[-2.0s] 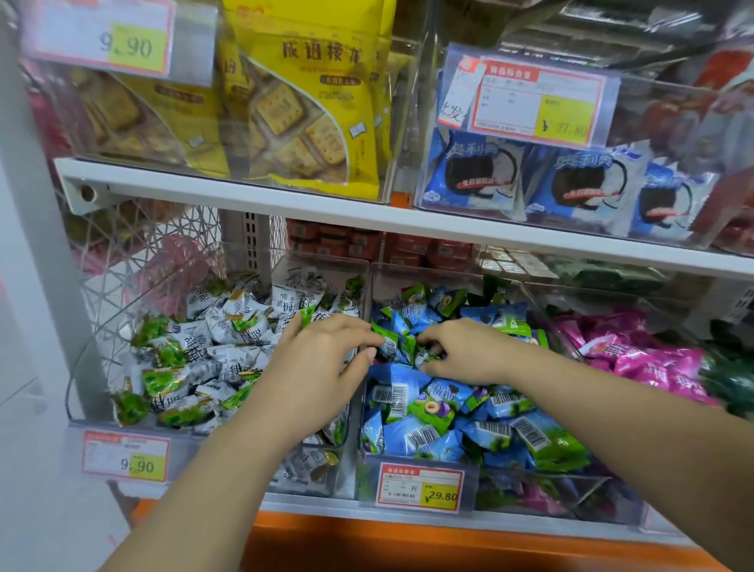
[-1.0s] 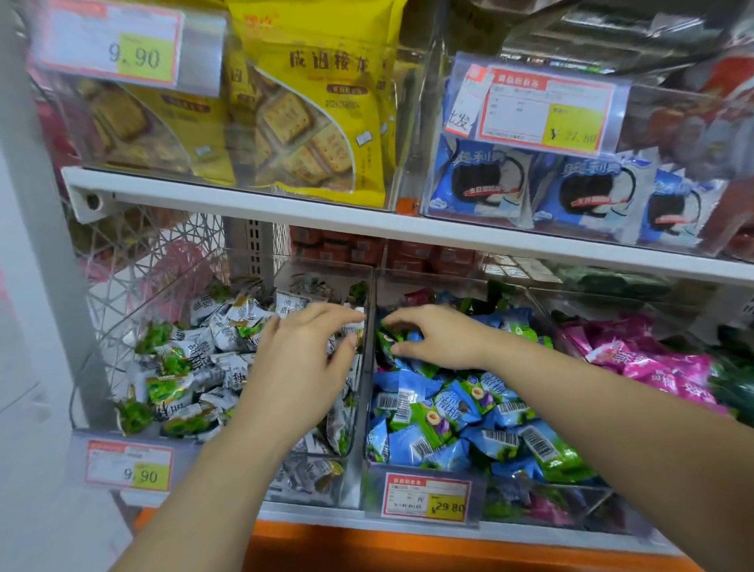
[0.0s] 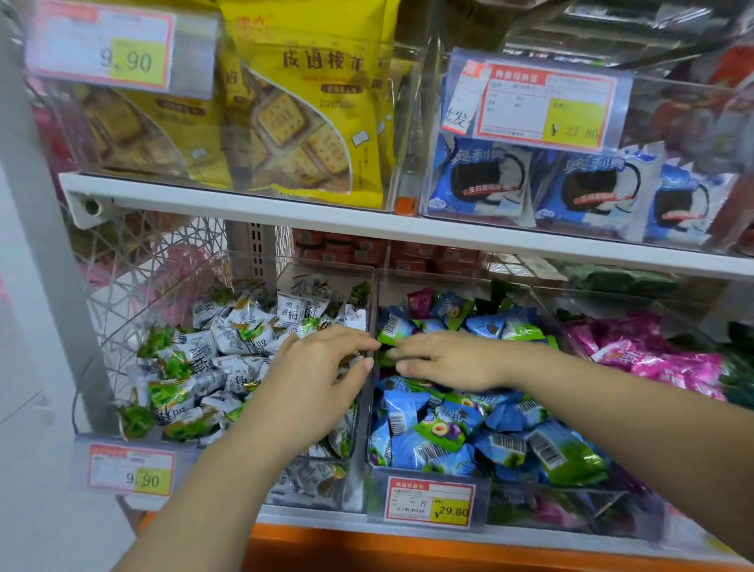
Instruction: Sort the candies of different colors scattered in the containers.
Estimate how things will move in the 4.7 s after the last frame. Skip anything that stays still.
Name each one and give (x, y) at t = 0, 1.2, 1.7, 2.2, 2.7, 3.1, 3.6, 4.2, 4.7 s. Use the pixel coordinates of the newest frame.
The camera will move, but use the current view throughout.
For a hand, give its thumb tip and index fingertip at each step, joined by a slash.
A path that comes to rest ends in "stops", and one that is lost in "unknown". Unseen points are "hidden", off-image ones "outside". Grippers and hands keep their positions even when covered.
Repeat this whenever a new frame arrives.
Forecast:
pink wrapped candy: hidden (428, 328) (360, 320) (350, 314) (423, 330) (564, 335) (659, 328) hidden hidden
pink wrapped candy: (421, 303) (421, 303) (421, 303) (401, 305) (501, 379) (683, 384) (686, 337) hidden hidden
pink wrapped candy: hidden hidden hidden hidden hidden hidden (476, 354) (465, 356) (461, 320)
left hand: (369, 355)/(384, 337) (369, 349)/(382, 325) (371, 318)/(381, 311) (362, 312)/(369, 300) (433, 335)/(412, 330) (506, 357)/(534, 355) (438, 325)/(451, 316) (385, 337)/(395, 324) (395, 331)/(404, 306)
right hand: (394, 368)/(385, 355) (418, 337)/(421, 305) (417, 314)/(410, 283) (403, 309)/(396, 305) (467, 363)/(459, 352) (580, 356)/(579, 347) (628, 319)/(633, 304) (472, 360)/(462, 341) (461, 313)/(461, 294)

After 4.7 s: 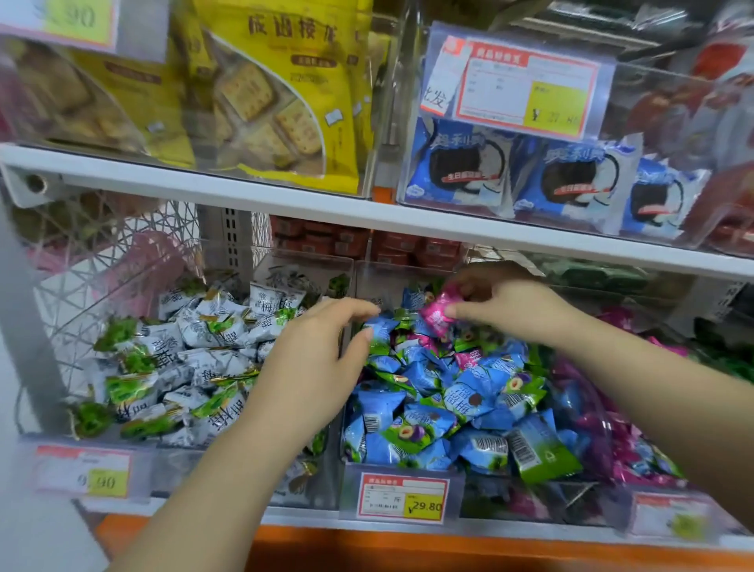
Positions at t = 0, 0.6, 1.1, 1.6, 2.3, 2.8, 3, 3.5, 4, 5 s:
pink wrapped candy: (439, 313) (365, 300) (342, 300) (355, 313) (276, 292) (289, 295) (288, 291) (283, 301) (289, 299) (313, 327)
pink wrapped candy: hidden (426, 343) (424, 336) (382, 296) (301, 277) (312, 282) (310, 282) (307, 296) (312, 294) (329, 357)
pink wrapped candy: hidden hidden hidden hidden (385, 338) (386, 341) (384, 348) (378, 335) (374, 343) (346, 307)
left hand: (372, 323)/(382, 298) (376, 307)/(378, 282) (355, 299)/(347, 266) (387, 302)/(386, 293) (310, 268)/(306, 261) (322, 274)/(319, 268) (320, 273)/(320, 268) (317, 276)/(295, 253) (319, 277)/(303, 255) (361, 317)/(359, 294)
right hand: (440, 306)/(441, 286) (417, 311)/(414, 311) (430, 321)/(419, 321) (396, 300)/(390, 292) (376, 378)/(374, 367) (383, 317)/(381, 331) (384, 332)/(391, 342) (396, 322)/(399, 330) (372, 335)/(367, 321) (354, 303)/(351, 301)

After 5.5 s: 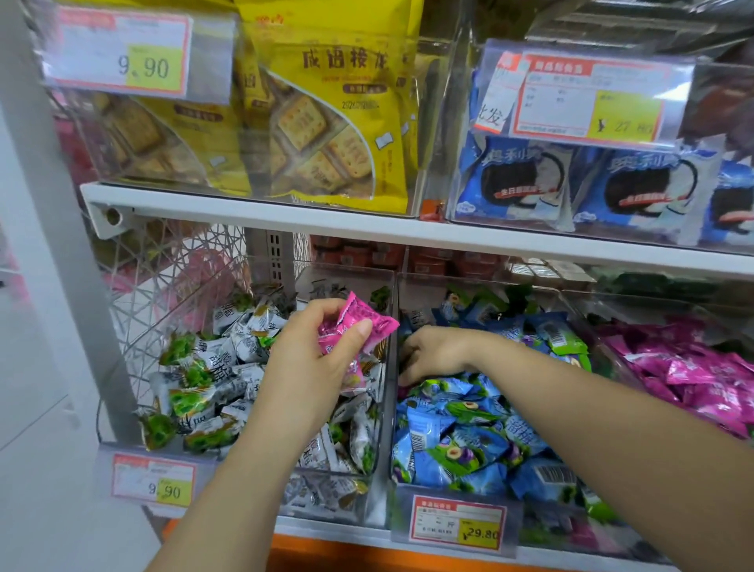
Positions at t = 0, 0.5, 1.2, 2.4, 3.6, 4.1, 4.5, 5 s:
pink wrapped candy: (331, 339) (356, 348) (714, 345) hidden hidden hidden hidden hidden
pink wrapped candy: (353, 375) (374, 377) hidden hidden hidden hidden hidden hidden
pink wrapped candy: (364, 322) (392, 327) (731, 336) hidden hidden hidden hidden hidden
pink wrapped candy: (404, 387) (452, 334) outside hidden hidden hidden hidden hidden
dark green wrapped candy: hidden hidden hidden hidden (508, 299) (433, 328) (386, 316) (363, 309)
dark green wrapped candy: hidden hidden hidden hidden hidden hidden (410, 346) (386, 337)
left hand: (365, 317)/(364, 308) (392, 327)/(382, 305) (750, 345)/(701, 315) (743, 443)/(725, 346) (457, 345)/(460, 316) (461, 332)/(448, 287) (409, 314)/(403, 282) (388, 303)/(369, 270)
right hand: (391, 384)/(395, 373) (448, 331)/(454, 326) outside outside (489, 311)/(497, 318) (466, 383)/(426, 355) (489, 302)/(475, 294) (454, 325)/(451, 315)

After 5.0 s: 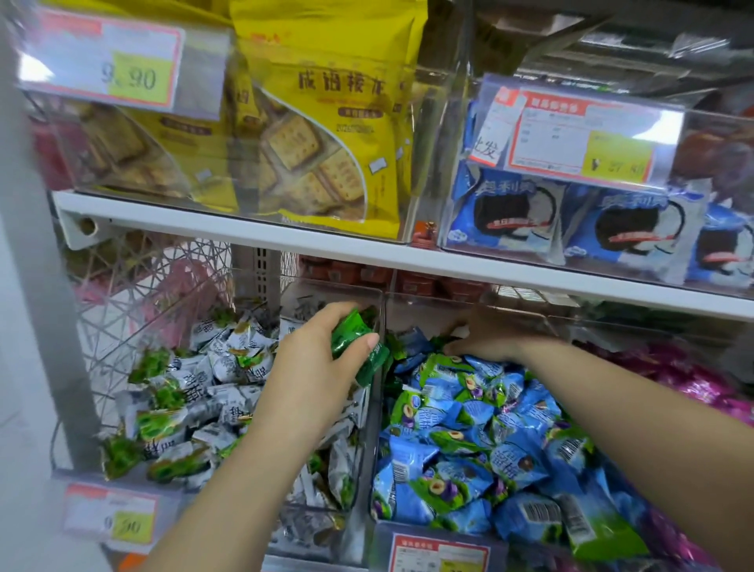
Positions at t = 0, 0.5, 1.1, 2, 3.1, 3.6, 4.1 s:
dark green wrapped candy: (349, 331) (345, 336) (397, 363) (377, 344) outside outside hidden
dark green wrapped candy: (371, 361) (367, 357) (435, 381) (405, 357) outside outside hidden
dark green wrapped candy: (445, 342) (444, 384) (422, 354) (394, 343) outside outside hidden
left hand: (375, 327)/(357, 291) (361, 333)/(378, 313) (450, 359)/(444, 353) (407, 337)/(399, 313) outside outside outside
right hand: (441, 348)/(438, 338) (432, 394)/(420, 369) (424, 399)/(429, 344) (488, 329)/(483, 331) outside outside outside

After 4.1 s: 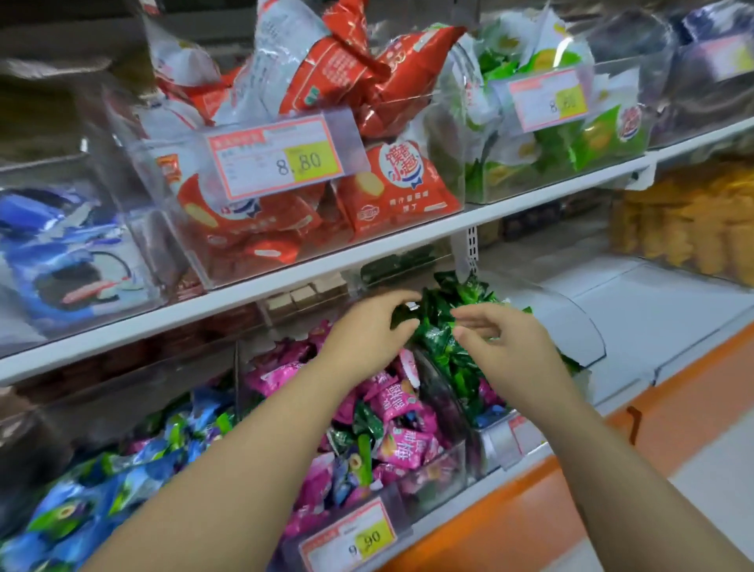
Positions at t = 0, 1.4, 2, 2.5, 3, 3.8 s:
left hand: (419, 315)/(424, 288) (136, 467)/(154, 416) (194, 457)/(208, 436) (130, 511)/(152, 479) (120, 473)/(138, 439) (157, 478)/(136, 496)
right hand: (453, 323)/(446, 308) (211, 426)/(205, 402) (208, 430)/(207, 408) (210, 437)/(204, 417) (215, 431)/(212, 413) (210, 431)/(208, 408)

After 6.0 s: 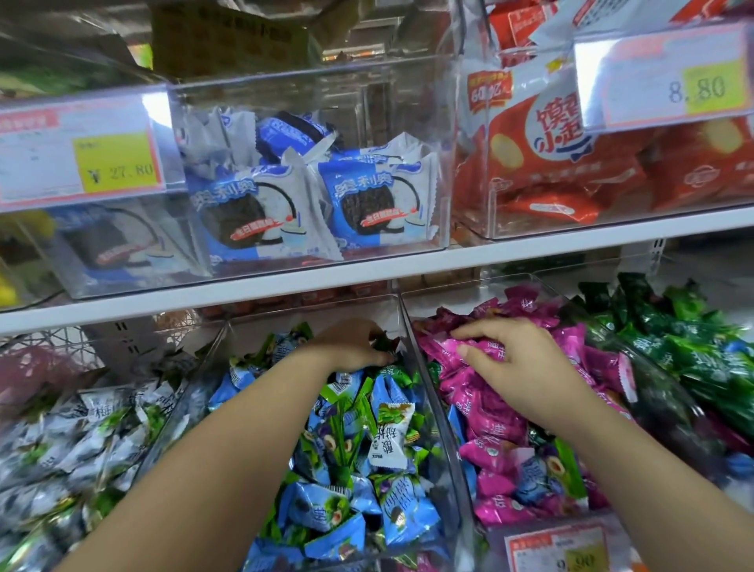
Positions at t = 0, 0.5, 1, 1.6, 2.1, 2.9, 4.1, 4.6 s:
dark green wrapped candy: (385, 343) (387, 324) (382, 326) (387, 365) (416, 362) (665, 311) hidden hidden
white and green wrapped candy: (390, 435) (390, 435) (390, 435) (390, 435) (390, 435) hidden (377, 465) (169, 396)
left hand: (394, 355)/(384, 338) (405, 325)/(387, 297) (398, 323)/(382, 305) (401, 382)/(383, 341) (438, 376)/(434, 349) (682, 317)/(638, 298) (378, 466)/(393, 438) (178, 391)/(174, 373)
right hand: (456, 341)/(446, 328) (447, 332)/(434, 297) (500, 311)/(503, 300) (507, 316)/(507, 300) (535, 338)/(521, 322) outside (411, 392)/(400, 365) (357, 435)/(362, 396)

